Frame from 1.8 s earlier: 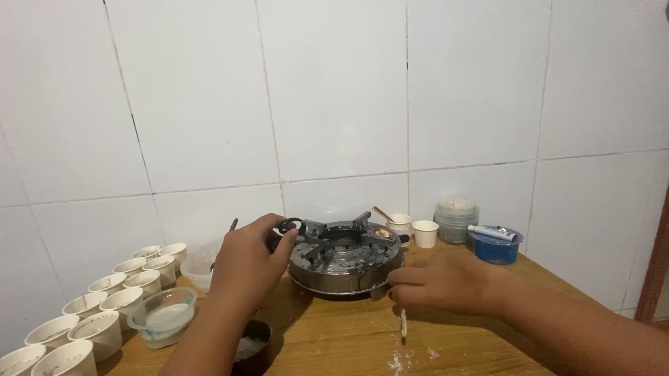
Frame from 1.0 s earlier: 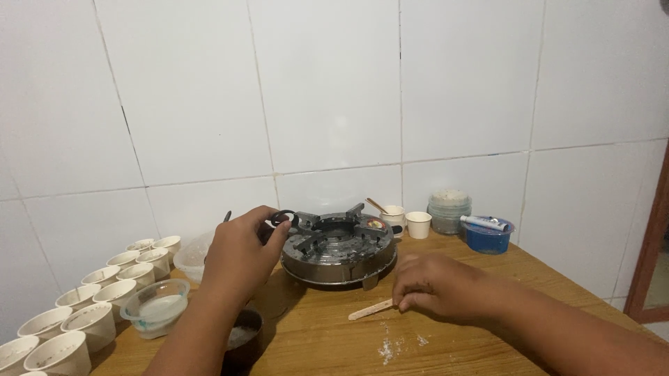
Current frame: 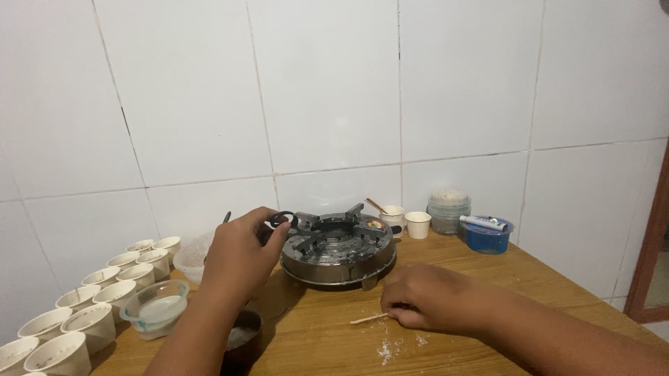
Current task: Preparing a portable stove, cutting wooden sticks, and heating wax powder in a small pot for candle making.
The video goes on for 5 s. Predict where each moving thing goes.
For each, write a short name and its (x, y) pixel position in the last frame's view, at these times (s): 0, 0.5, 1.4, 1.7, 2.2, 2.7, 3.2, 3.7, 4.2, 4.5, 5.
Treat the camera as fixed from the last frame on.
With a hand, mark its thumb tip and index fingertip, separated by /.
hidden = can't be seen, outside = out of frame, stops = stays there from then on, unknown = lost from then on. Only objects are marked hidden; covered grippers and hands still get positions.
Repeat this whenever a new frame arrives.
wooden popsicle stick: (384, 315) (376, 291) (369, 294) (363, 320) (396, 338) (427, 345) (436, 314) (419, 335) (397, 354) (416, 355) (434, 341)
right hand: (394, 312)/(398, 318) (391, 288)/(392, 294) (378, 293)/(376, 295) (370, 317)/(369, 320) (402, 324)/(401, 334) (423, 322)/(426, 337) (444, 307)/(441, 312) (436, 333)/(429, 339) (407, 349)/(400, 355) (419, 347)/(421, 355) (436, 331)/(439, 341)

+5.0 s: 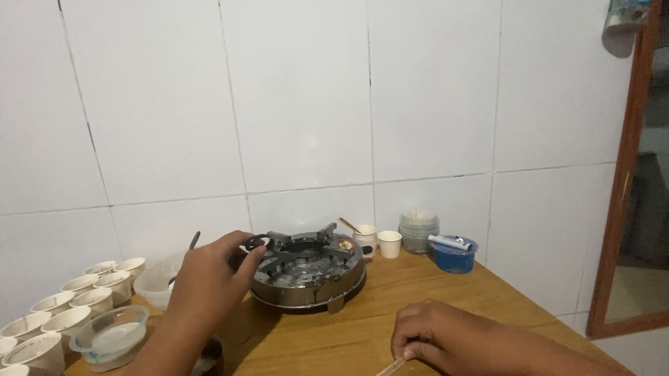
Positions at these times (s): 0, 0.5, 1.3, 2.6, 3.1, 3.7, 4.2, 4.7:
wooden popsicle stick: (398, 362) (385, 347) outside (401, 349) (403, 368) (397, 351) (453, 311) (493, 298)
black-handled scissors: (248, 247) (256, 246) (264, 250) (377, 281) (397, 290) (392, 288) stops
left hand: (261, 252)/(255, 243) (271, 251)/(267, 242) (279, 254)/(276, 243) (380, 303)/(361, 286) (400, 302)/(383, 297) (377, 302)/(378, 286) (366, 326)/(372, 310) (370, 326)/(371, 303)
right hand: (400, 352)/(402, 363) (393, 340)/(392, 346) (399, 371)/(401, 375) (414, 348)/(406, 352) (427, 366)/(447, 375) (417, 358)/(425, 365) (474, 317)/(466, 329) (507, 303)/(505, 317)

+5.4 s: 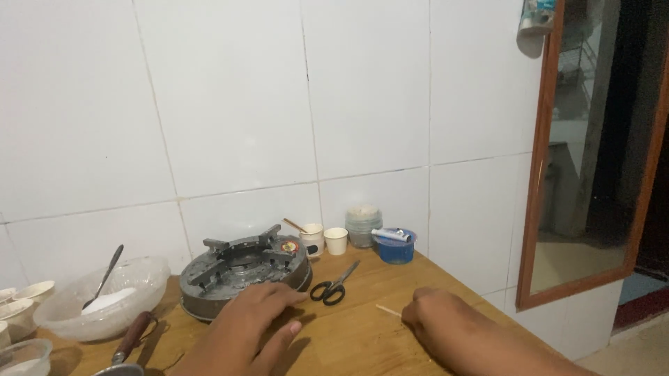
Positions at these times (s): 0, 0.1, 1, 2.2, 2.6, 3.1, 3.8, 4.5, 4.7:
wooden popsicle stick: (399, 315) (398, 320) (398, 311) (352, 338) (362, 283) (497, 226) outside outside outside
left hand: (297, 322)/(311, 298) (299, 323)/(311, 299) (298, 323)/(307, 299) (300, 331)/(308, 304) (308, 311)/(308, 300) (472, 256)/(470, 273) outside outside outside
right hand: (413, 318)/(422, 328) (412, 327)/(420, 335) (414, 314)/(415, 327) (363, 342)/(357, 348) (366, 284)/(360, 284) (495, 230)/(494, 236) outside outside outside

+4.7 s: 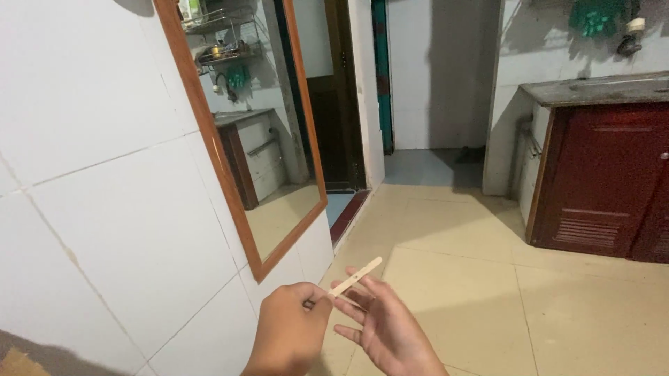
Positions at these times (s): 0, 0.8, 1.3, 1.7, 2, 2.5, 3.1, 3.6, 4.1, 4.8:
wooden popsicle stick: (348, 283) (373, 305) (392, 311) (433, 290) (401, 311) (377, 297) (362, 305) (393, 311) (383, 309) (377, 295)
left hand: (320, 301)/(334, 316) (357, 316)/(359, 330) (381, 319)/(380, 332) (342, 343)/(335, 295) (374, 332)/(375, 336) (349, 318)/(348, 327) (338, 323)/(340, 328) (367, 330)/(368, 330) (361, 328)/(362, 337) (349, 315)/(354, 324)
right hand: (364, 276)/(348, 270) (409, 279)/(396, 279) (407, 286)/(393, 300) (458, 272)/(439, 281) (421, 287)/(407, 299) (399, 317)/(415, 264) (438, 317)/(459, 265) (398, 307)/(394, 303) (461, 310)/(445, 281) (534, 281)/(504, 257)

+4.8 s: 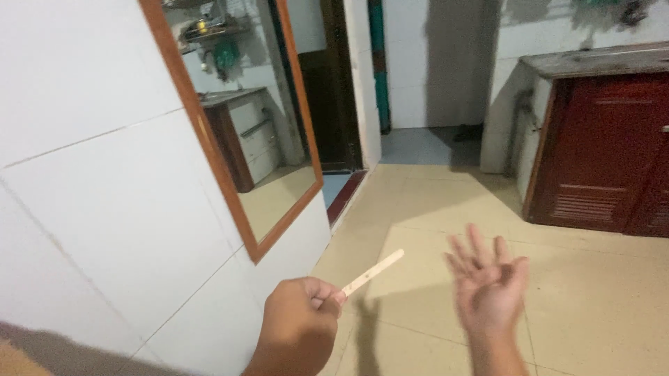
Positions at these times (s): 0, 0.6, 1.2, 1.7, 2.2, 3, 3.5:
wooden popsicle stick: (365, 278) (335, 274) outside hidden hidden outside hidden
left hand: (336, 298)/(342, 308) (306, 289)/(319, 269) outside unknown
right hand: (526, 259)/(497, 235) (388, 274)/(405, 292) outside outside outside outside outside

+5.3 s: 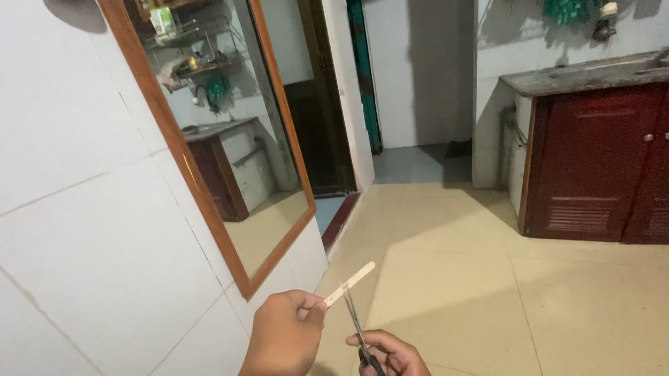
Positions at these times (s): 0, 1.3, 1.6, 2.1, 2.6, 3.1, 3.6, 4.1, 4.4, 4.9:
wooden popsicle stick: (343, 288) (336, 303) (340, 298) (332, 299) (331, 300) (337, 335) (360, 296) (325, 290) (323, 274) (319, 285)
black-handled scissors: hidden (401, 314) (357, 356) (363, 354) (381, 324) (374, 319) (382, 288) (380, 293) (344, 328) (363, 315)
left hand: (315, 307)/(328, 312) (310, 314)/(317, 322) (294, 335)/(309, 332) (291, 339)/(305, 334) (299, 327)/(304, 341) (320, 335)/(325, 348) (346, 326)/(341, 309) (309, 308)/(321, 320) (305, 290)/(316, 303) (304, 295)/(313, 299)

